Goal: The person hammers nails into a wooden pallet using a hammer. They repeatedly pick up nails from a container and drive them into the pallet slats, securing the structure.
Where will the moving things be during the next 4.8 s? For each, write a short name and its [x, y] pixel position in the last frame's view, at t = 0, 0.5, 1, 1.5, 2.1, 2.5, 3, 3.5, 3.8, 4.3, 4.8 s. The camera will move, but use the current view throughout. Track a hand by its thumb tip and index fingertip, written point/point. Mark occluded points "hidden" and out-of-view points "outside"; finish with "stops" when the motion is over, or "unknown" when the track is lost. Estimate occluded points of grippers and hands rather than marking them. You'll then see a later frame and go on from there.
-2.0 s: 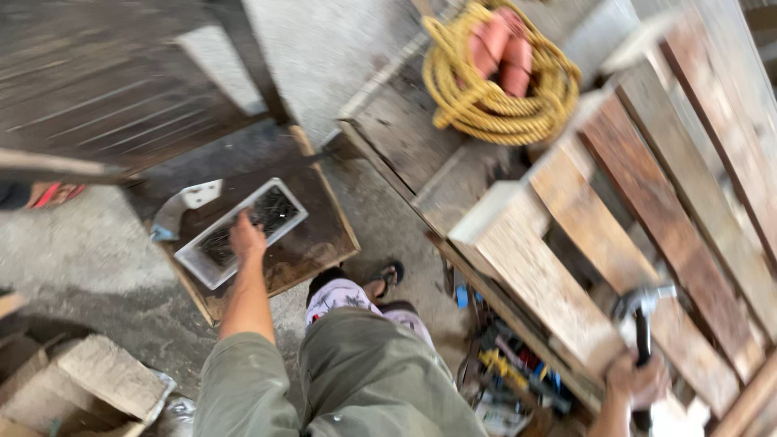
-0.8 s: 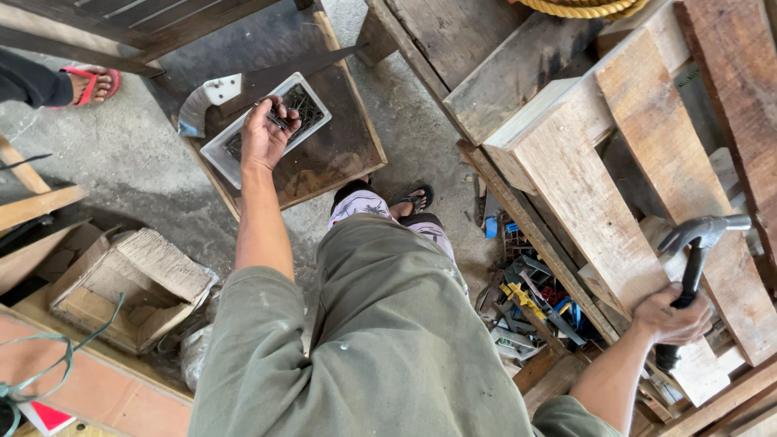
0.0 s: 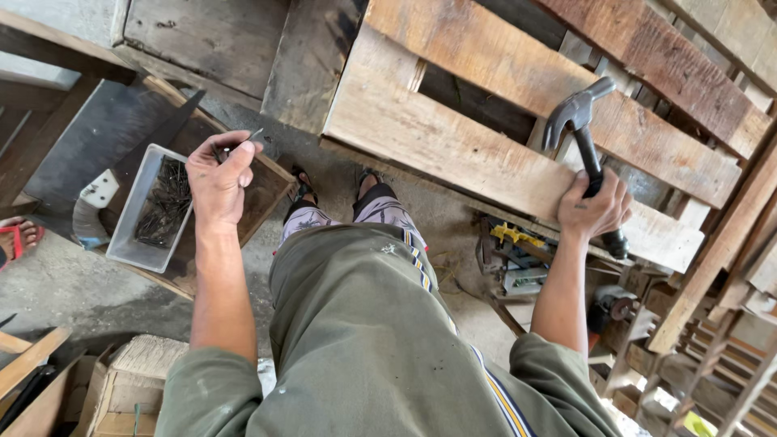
bunch of dark nails: [223, 152] [331, 62] [375, 36] [349, 27] [363, 36] [367, 36] [370, 42] [377, 52] [389, 56] [375, 56] [386, 26]
single steel nail: [254, 135] [362, 53] [372, 41] [380, 29] [385, 24] hidden hidden hidden hidden hidden hidden
left hand: [247, 148]/[243, 140] [357, 63]/[351, 56] [391, 42]/[390, 33] [376, 22]/[364, 8] [380, 22]/[378, 26] [380, 26]/[373, 27] [382, 27]/[375, 31] [389, 37]/[380, 35] [398, 53]/[387, 42] [389, 43]/[381, 45] [401, 21]/[398, 12]
right hand: [585, 175]/[600, 172] [574, 176]/[593, 159] [554, 166]/[613, 106] [556, 160]/[601, 99] [561, 154]/[605, 101] [557, 156]/[602, 103] [562, 157]/[608, 104] [565, 157]/[608, 106] [567, 155]/[610, 107] [563, 156]/[606, 104] [568, 158]/[609, 111]

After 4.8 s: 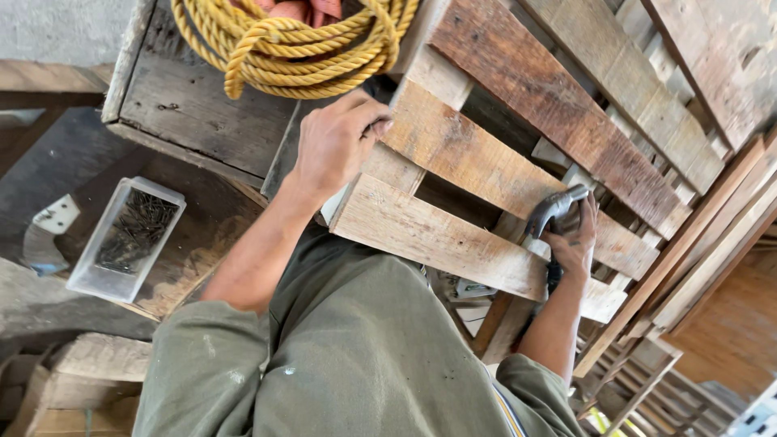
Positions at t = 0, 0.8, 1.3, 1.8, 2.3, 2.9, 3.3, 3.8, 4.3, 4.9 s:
claw hammer with black handle: [555, 237] [551, 227] [587, 231] [521, 181] [485, 183] [487, 183] [525, 159] [484, 155] [480, 177] [522, 164]
bunch of dark nails: [369, 129] [422, 111] [418, 121] [419, 104] [406, 81] [401, 99] [393, 96] [396, 96] [360, 98] [377, 120]
single steel nail: hidden [440, 100] [439, 110] [440, 100] [425, 64] [423, 83] [414, 81] [416, 83] [422, 84] [422, 84]
left hand: [387, 126]/[384, 116] [441, 104]/[444, 94] [437, 113]/[447, 105] [437, 103]/[443, 94] [427, 70]/[434, 69] [414, 88]/[423, 76] [410, 82]/[419, 77] [409, 85]/[418, 75] [383, 105]/[374, 82] [399, 118]/[384, 81]
right hand: [536, 230]/[582, 193] [535, 231]/[556, 232] [573, 234]/[575, 220] [505, 190]/[547, 159] [477, 184]/[504, 146] [475, 186]/[501, 147] [497, 176]/[542, 140] [476, 162]/[504, 119] [472, 185]/[490, 145] [518, 183]/[548, 142]

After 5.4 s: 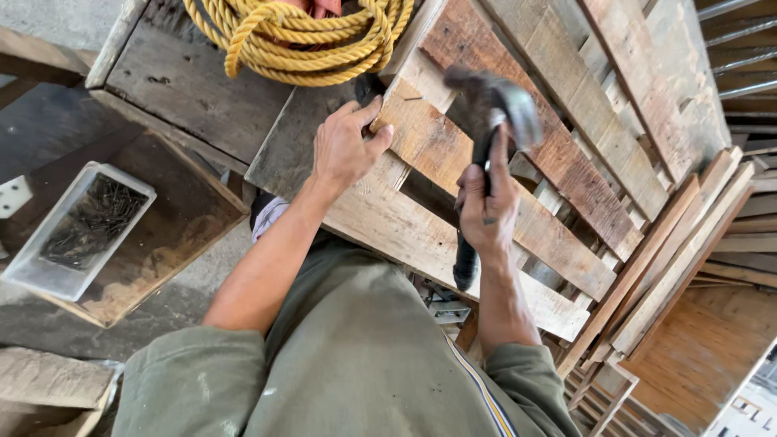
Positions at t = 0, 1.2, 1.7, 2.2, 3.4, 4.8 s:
claw hammer with black handle: [481, 155] [460, 189] [617, 278] [564, 206] [466, 169] [473, 179]
bunch of dark nails: [368, 130] [369, 129] [369, 132] [370, 132] [376, 130] [378, 83]
left hand: [390, 130]/[379, 96] [390, 128]/[379, 96] [394, 132]/[380, 99] [391, 132]/[377, 100] [400, 125]/[391, 97] [407, 74]/[405, 55]
right hand: [473, 169]/[499, 133] [458, 196]/[479, 166] [566, 267]/[570, 239] [515, 210]/[537, 181] [458, 186]/[484, 151] [459, 184]/[487, 155]

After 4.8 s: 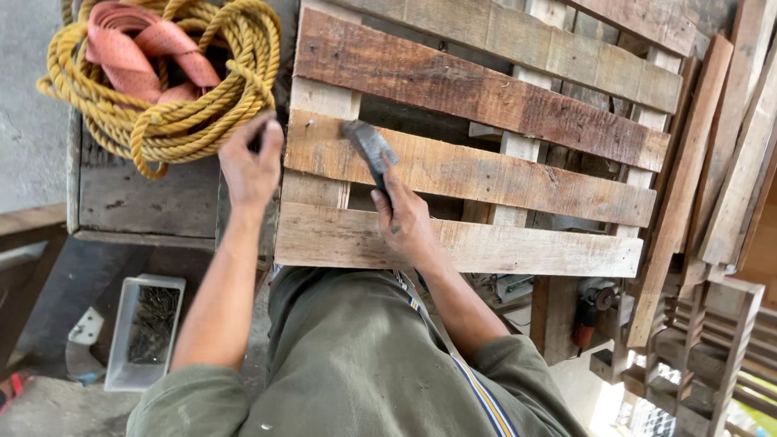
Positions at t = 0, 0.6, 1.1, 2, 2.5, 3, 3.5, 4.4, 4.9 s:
claw hammer with black handle: [384, 185] [376, 180] [380, 178] [385, 188] [394, 163] [384, 157] [473, 129] [334, 77] [415, 104]
bunch of dark nails: [256, 141] hidden hidden [271, 146] [265, 164] [268, 172] [268, 171] [274, 174] [279, 180]
right hand: [374, 194]/[385, 158] [369, 193]/[377, 156] [373, 190]/[381, 154] [377, 198]/[385, 163] [382, 154]/[385, 115] [376, 140]/[371, 105] [436, 141]/[397, 119] [347, 113]/[346, 106] [367, 135]/[373, 131]

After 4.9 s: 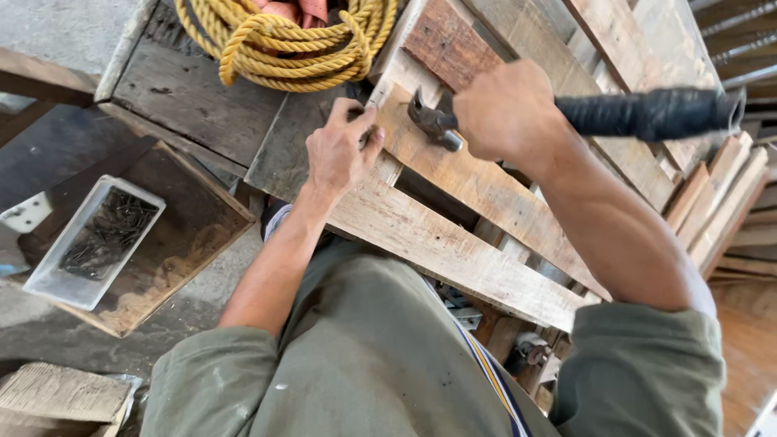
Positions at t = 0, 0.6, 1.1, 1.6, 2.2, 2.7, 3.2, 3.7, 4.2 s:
claw hammer with black handle: [546, 115] [543, 98] [543, 99] [548, 107] [550, 120] [538, 110] [531, 94] [509, 90] [481, 154]
left hand: [381, 130]/[376, 111] [372, 122]/[368, 104] [373, 124]/[367, 110] [384, 128]/[363, 95] [377, 129]/[371, 114] [376, 127]/[365, 111] [378, 128]/[360, 100] [376, 123]/[369, 110] [376, 125]/[368, 108]
right hand: [485, 126]/[489, 125] [489, 113]/[489, 115] [487, 110]/[488, 114] [491, 117]/[492, 120] [498, 126]/[506, 130] [488, 116]/[498, 123] [492, 104]/[512, 106] [498, 106]/[500, 95] [472, 173]/[491, 136]

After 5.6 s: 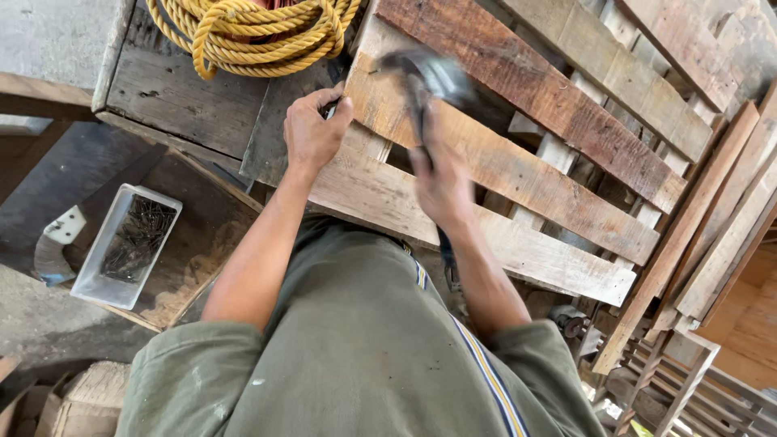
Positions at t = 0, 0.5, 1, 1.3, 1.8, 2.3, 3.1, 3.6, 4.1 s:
claw hammer with black handle: [425, 136] [415, 134] [420, 131] [501, 135] [430, 153] [498, 264] [610, 300] [605, 309] [621, 309]
bunch of dark nails: [329, 109] [328, 115] [332, 119] [331, 115] [312, 114] [319, 159] [582, 253] [603, 267] [621, 275]
left hand: [346, 104]/[340, 98] [350, 104]/[342, 88] [349, 106]/[341, 88] [348, 102]/[340, 84] [328, 101]/[324, 88] [319, 150]/[322, 121] [581, 254]/[589, 252] [613, 282]/[612, 262] [634, 275]/[629, 268]
right hand: [414, 154]/[436, 108] [408, 147]/[430, 106] [415, 144]/[435, 102] [453, 153]/[490, 127] [422, 176]/[438, 137] [485, 273]/[503, 264] [598, 308]/[620, 295] [594, 317]/[607, 302] [612, 324]/[622, 300]

